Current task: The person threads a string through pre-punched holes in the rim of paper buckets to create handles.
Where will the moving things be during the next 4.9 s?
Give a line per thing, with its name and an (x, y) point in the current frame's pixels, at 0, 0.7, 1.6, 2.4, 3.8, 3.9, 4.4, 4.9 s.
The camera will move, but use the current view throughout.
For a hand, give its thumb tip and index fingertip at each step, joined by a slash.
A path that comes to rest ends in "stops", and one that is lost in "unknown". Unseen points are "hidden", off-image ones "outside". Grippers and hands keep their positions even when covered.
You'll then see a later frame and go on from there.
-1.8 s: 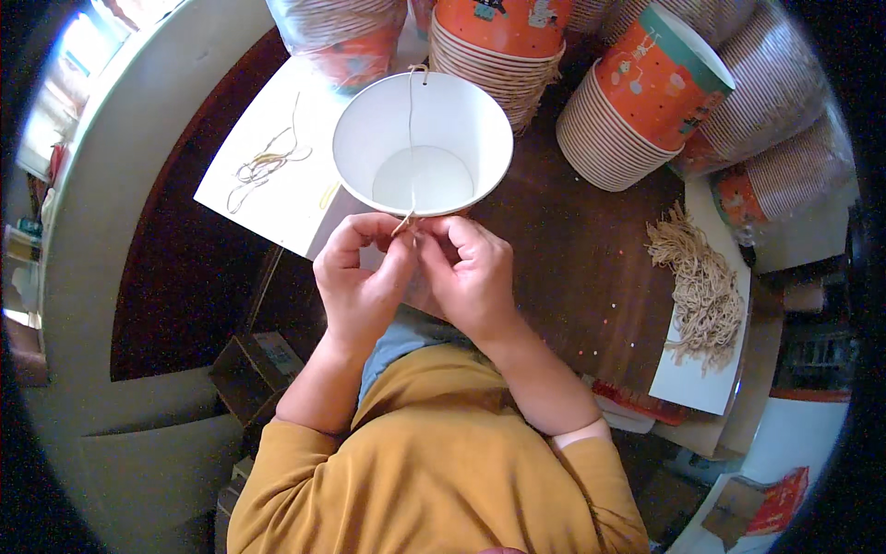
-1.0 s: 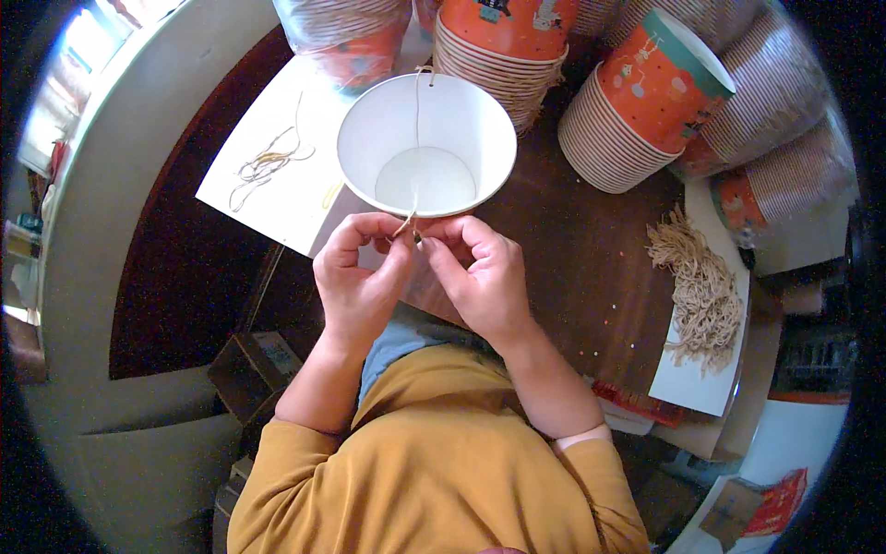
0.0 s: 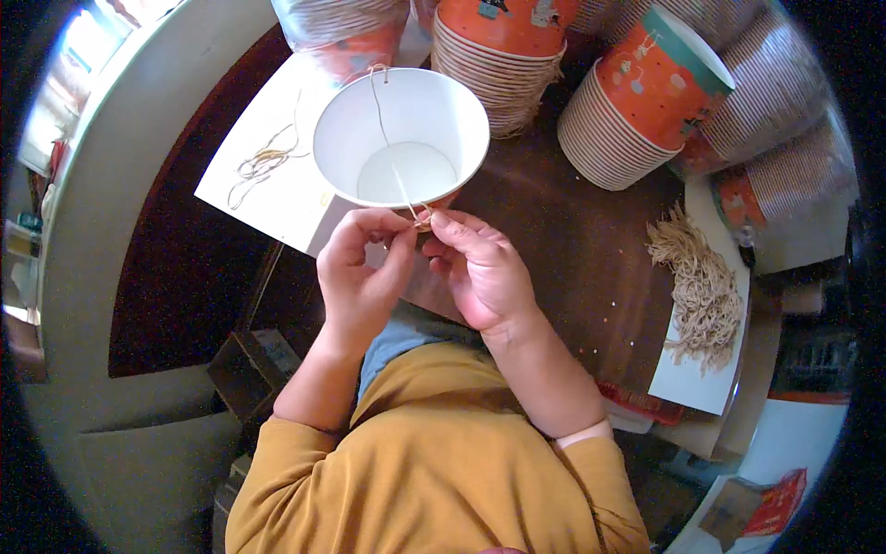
left hand: (408, 232)/(400, 226) (417, 235)/(421, 225) (420, 233)/(429, 212) (418, 236)/(419, 215) (419, 240)/(424, 229) (417, 241)/(421, 229) (415, 241)/(417, 235) (438, 246)/(433, 224)
right hand: (440, 217)/(424, 214) (448, 218)/(434, 218) (440, 211)/(423, 210) (443, 221)/(434, 221) (447, 217)/(443, 224) (447, 214)/(441, 222) (456, 201)/(445, 214) (446, 215)/(435, 229)

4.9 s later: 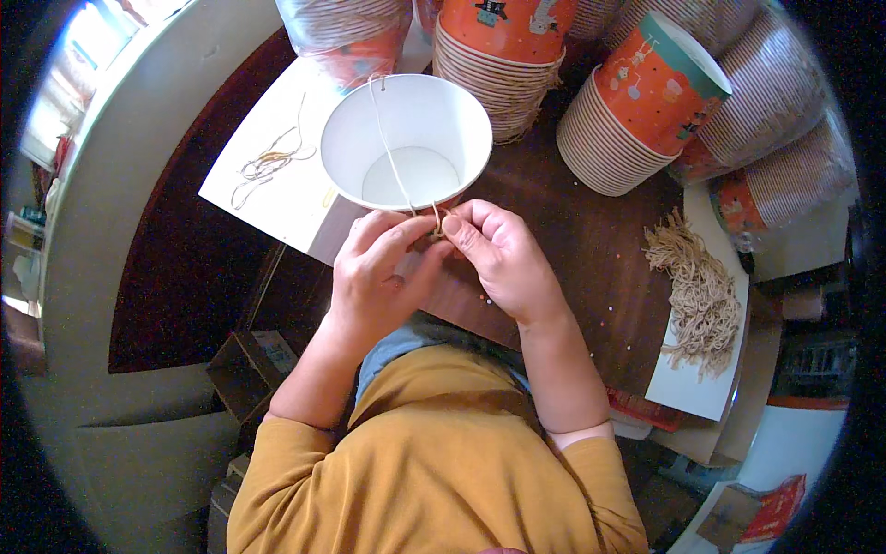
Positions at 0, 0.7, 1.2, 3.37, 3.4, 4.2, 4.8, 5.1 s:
orange paper bucket: (406, 145) (412, 148) (407, 148) outside outside (530, 3) stops
orange paper bucket: (662, 86) (662, 86) (662, 86) (662, 86) (662, 86) (638, 76) (814, 103) (606, 188)
left hand: (436, 248)/(430, 226) (420, 245)/(423, 232) (408, 259)/(407, 241) outside outside (647, 153)/(596, 65) (635, 168)/(609, 78) (575, 263)/(592, 243)
right hand: (444, 218)/(433, 232) (461, 212)/(460, 211) (435, 258)/(432, 235) outside outside (675, 65)/(696, 61) unknown

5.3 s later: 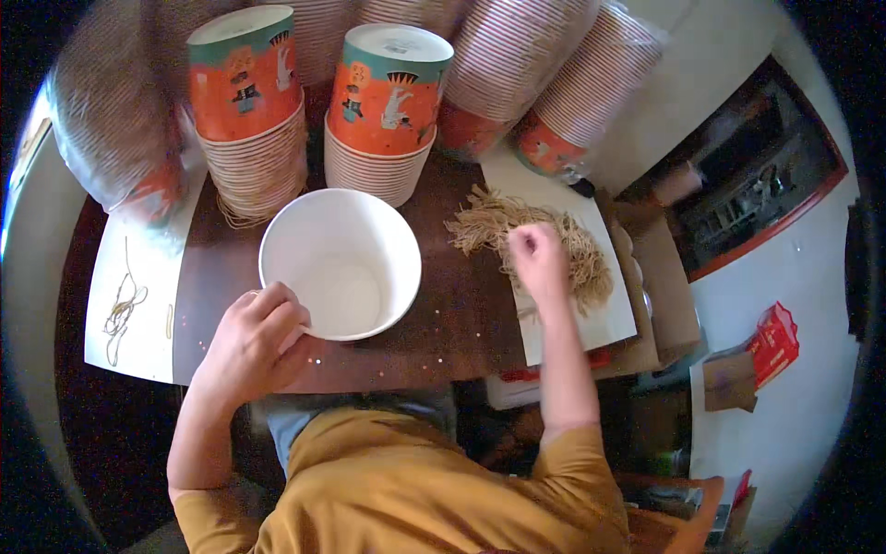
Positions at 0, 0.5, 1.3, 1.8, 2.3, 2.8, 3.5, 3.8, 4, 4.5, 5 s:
beige string: hidden hidden (410, 203) (322, 231) (303, 288) (416, 258) (299, 285) (298, 283) (295, 284) (422, 252) (302, 284)
left hand: (307, 340)/(298, 324) (279, 354)/(274, 317) (389, 225)/(386, 207) (315, 237)/(319, 236) (285, 308)/(278, 294) (255, 331)/(252, 316) (262, 325)/(259, 310) stops
right hand: (504, 237)/(509, 238) (504, 207)/(507, 205) (439, 193)/(430, 197) (332, 235)/(330, 215) (311, 291)/(311, 285) (293, 305)/(297, 305) (284, 305)/(288, 310) (291, 301)/(298, 306) (286, 303)/(293, 306) (278, 301)/(282, 303) (287, 300)/(292, 298)

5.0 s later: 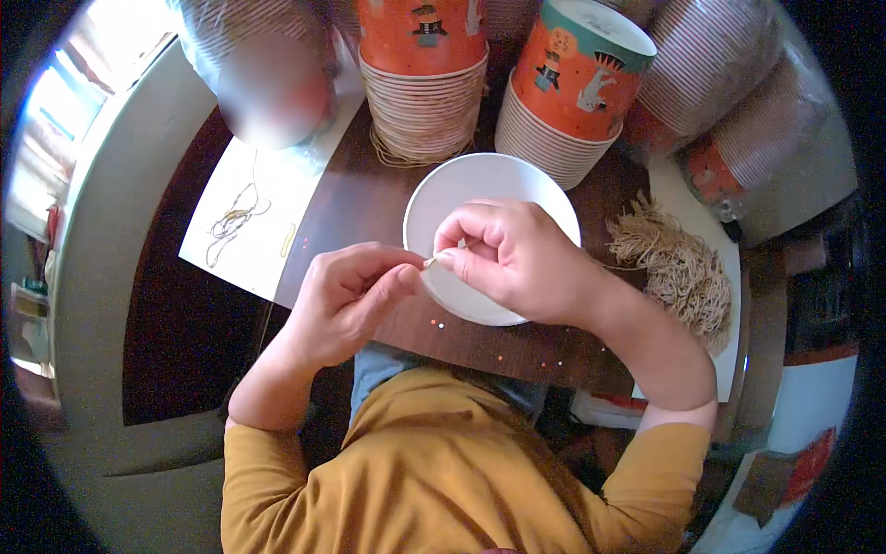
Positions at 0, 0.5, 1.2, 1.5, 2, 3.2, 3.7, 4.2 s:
beige string: (462, 247) (474, 260) (461, 247) (582, 256) (577, 256) (572, 258) (456, 235) (578, 272)
left hand: (408, 269)/(413, 267) (415, 273)/(415, 270) (393, 273)/(399, 258) (390, 272)/(393, 257) (393, 273)/(396, 257) (395, 276)/(396, 262) (386, 268)/(389, 252) (407, 253)/(421, 282)
right hand: (442, 259)/(448, 258) (443, 271)/(443, 257) (430, 256)/(439, 256) (425, 258)/(433, 260) (418, 253)/(423, 256) (418, 256)/(423, 257) (427, 248)/(433, 254) (431, 265)/(437, 252)

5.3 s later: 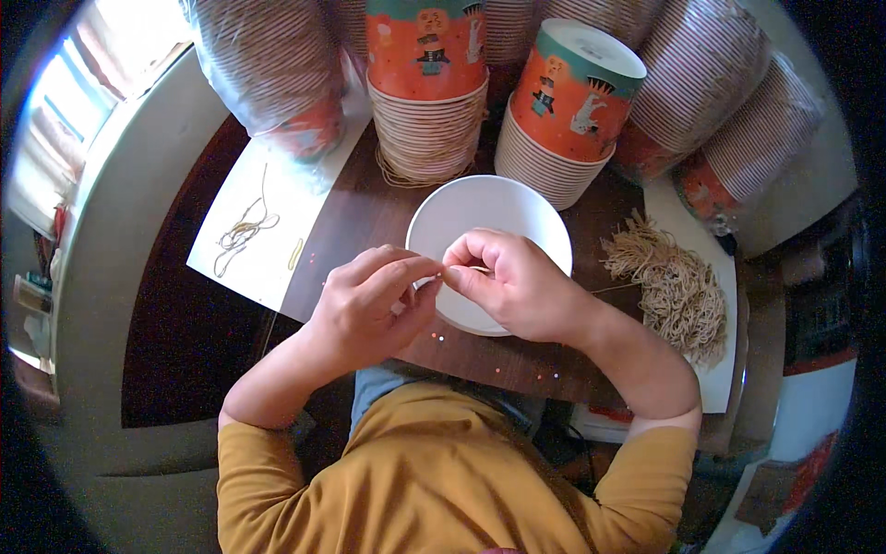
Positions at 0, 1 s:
left hand: (430, 290)/(435, 268) (415, 283)/(419, 276)

